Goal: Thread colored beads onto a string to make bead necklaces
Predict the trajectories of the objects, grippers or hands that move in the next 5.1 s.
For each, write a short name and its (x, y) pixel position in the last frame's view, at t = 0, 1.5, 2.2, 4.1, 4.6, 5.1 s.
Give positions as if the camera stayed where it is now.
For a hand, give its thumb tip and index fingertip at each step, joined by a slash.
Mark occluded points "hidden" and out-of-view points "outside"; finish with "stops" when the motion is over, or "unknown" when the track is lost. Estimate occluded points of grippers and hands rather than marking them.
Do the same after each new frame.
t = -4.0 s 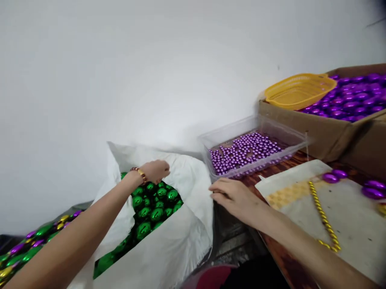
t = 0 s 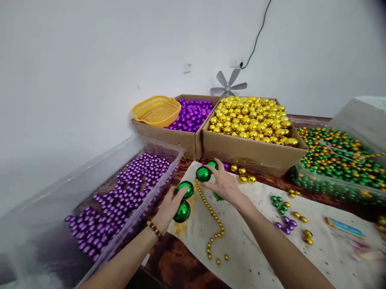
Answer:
large green bead: (203, 174) (240, 190) stops
large green bead: (212, 167) (230, 170) stops
large green bead: (218, 194) (271, 195) stops
large green bead: (186, 189) (213, 159) (231, 162) stops
large green bead: (182, 211) hidden (235, 172) stops
long needle with string: hidden (262, 242) (281, 254) hidden hidden (283, 253)
medium green bead: hidden (283, 265) (294, 270) hidden hidden (301, 288)
large purple bead: hidden hidden hidden (229, 168) (286, 215) (288, 214)
left hand: (186, 187)/(186, 190) (212, 160)/(206, 151) (285, 218)/(288, 218) (235, 172)/(229, 165) (287, 219)/(281, 201) (287, 213)/(285, 204)
right hand: (203, 185)/(205, 168) (304, 279)/(297, 274) outside unknown

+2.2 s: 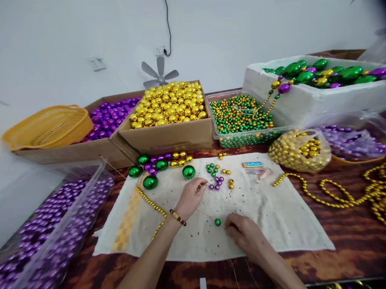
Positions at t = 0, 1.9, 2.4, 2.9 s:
medium green bead: (218, 222) hidden hidden (215, 235)
large purple bead: hidden (152, 165) (186, 186) (185, 185)
left hand: (204, 186)/(208, 184) (157, 166)/(154, 162) (185, 190)/(183, 177) (182, 186)/(184, 178)

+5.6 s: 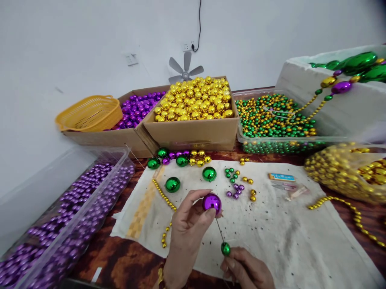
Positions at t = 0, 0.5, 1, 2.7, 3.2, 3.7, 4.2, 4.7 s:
large green bead: (173, 185) (173, 185) (173, 185) (173, 185) (173, 185) (173, 185) (173, 185) (216, 271)
long needle with string: hidden hidden (225, 226) hidden hidden (220, 183) (230, 174) (234, 183)
medium green bead: hidden hidden (232, 240) hidden hidden (225, 213) (236, 199) (237, 206)
large purple bead: (212, 204) (213, 200) (214, 199) (203, 181) (210, 184) (219, 193) (233, 188) (235, 195)
left hand: (213, 208)/(210, 194) (214, 202)/(211, 191) (214, 198)/(212, 189) (201, 181)/(203, 173) (210, 186)/(209, 177) (221, 196)/(217, 187) (202, 195)/(205, 189) outside/(224, 264)

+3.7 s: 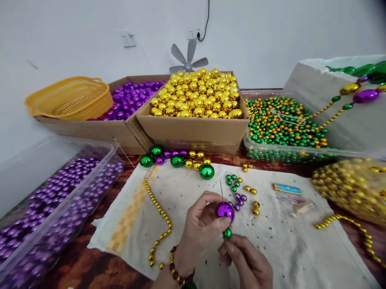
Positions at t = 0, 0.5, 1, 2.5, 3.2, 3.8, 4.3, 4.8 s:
large green bead: (190, 286) (190, 286) outside (218, 156) stops
long needle with string: (223, 195) (235, 185) (238, 194) (263, 222) (255, 221) (238, 222) (241, 227) (272, 224)
medium green bead: (227, 233) (240, 216) (241, 223) (272, 260) (268, 260) (259, 273) (261, 271) (288, 271)
large purple bead: (224, 213) (238, 201) (239, 209) (266, 239) (260, 238) (249, 248) (250, 247) (280, 246)
small green bead: hidden hidden hidden hidden (235, 181) (228, 198) (228, 198) hidden
left hand: (227, 217)/(222, 203) (202, 210)/(205, 201) outside (230, 185)/(232, 183) (237, 185)/(237, 182) (226, 199)/(230, 195) (228, 199)/(229, 194) (261, 210)/(260, 207)
right hand: (230, 244)/(224, 247) (241, 229)/(239, 229) (244, 235)/(240, 234) (282, 278)/(271, 279) (277, 277)/(267, 280) outside (271, 288)/outside outside/(287, 287)

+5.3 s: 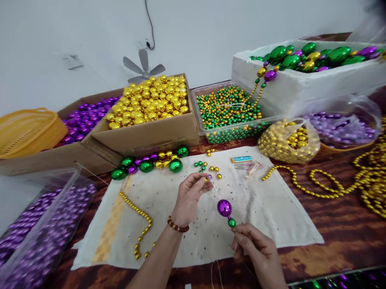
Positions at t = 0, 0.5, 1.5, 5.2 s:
large green bead: (146, 166) (146, 166) (146, 166) (150, 179)
long needle with string: (217, 193) (201, 199) (198, 198) (205, 198)
medium green bead: (232, 222) (224, 228) (215, 222) hidden
large purple bead: (224, 208) (215, 214) (208, 208) hidden
small gold bead: (206, 178) (190, 182) (191, 187) hidden
left hand: (205, 179)/(208, 176) (188, 183)/(191, 179) (190, 187)/(193, 183) (142, 177)/(152, 169)
right hand: (237, 231)/(234, 236) (225, 240)/(222, 245) (215, 228)/(212, 214) (215, 224)/(209, 221)

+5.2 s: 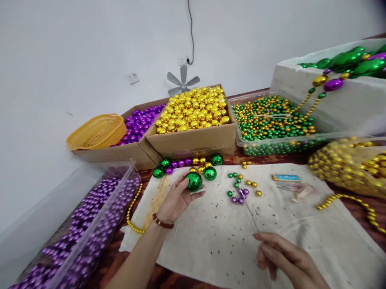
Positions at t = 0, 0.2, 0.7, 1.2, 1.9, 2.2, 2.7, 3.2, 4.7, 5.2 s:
large green bead: (194, 181) (239, 221) (277, 238) (273, 227) (235, 206) (217, 195) (215, 198) (234, 216) (193, 188) (182, 168)
long needle with string: (250, 213) (264, 195) (285, 201) (309, 208) (256, 227) (236, 231) (236, 232) (243, 240) (230, 233) hidden
left hand: (188, 178)/(194, 172) (244, 234)/(238, 198) (286, 262)/(271, 223) (276, 247)/(257, 213) (230, 213)/(224, 194) (207, 198)/(204, 181) (207, 200)/(205, 183) (228, 224)/(223, 198) (192, 188)/(188, 178) (186, 170)/(186, 160)
right hand: (266, 247)/(255, 241) (267, 223)/(261, 219) (277, 225)/(276, 224) (288, 231)/(283, 227) (270, 264)/(261, 256) (260, 271)/(250, 262) (259, 270)/(250, 262) (254, 257)/(244, 257) (246, 256)/(244, 267) unknown

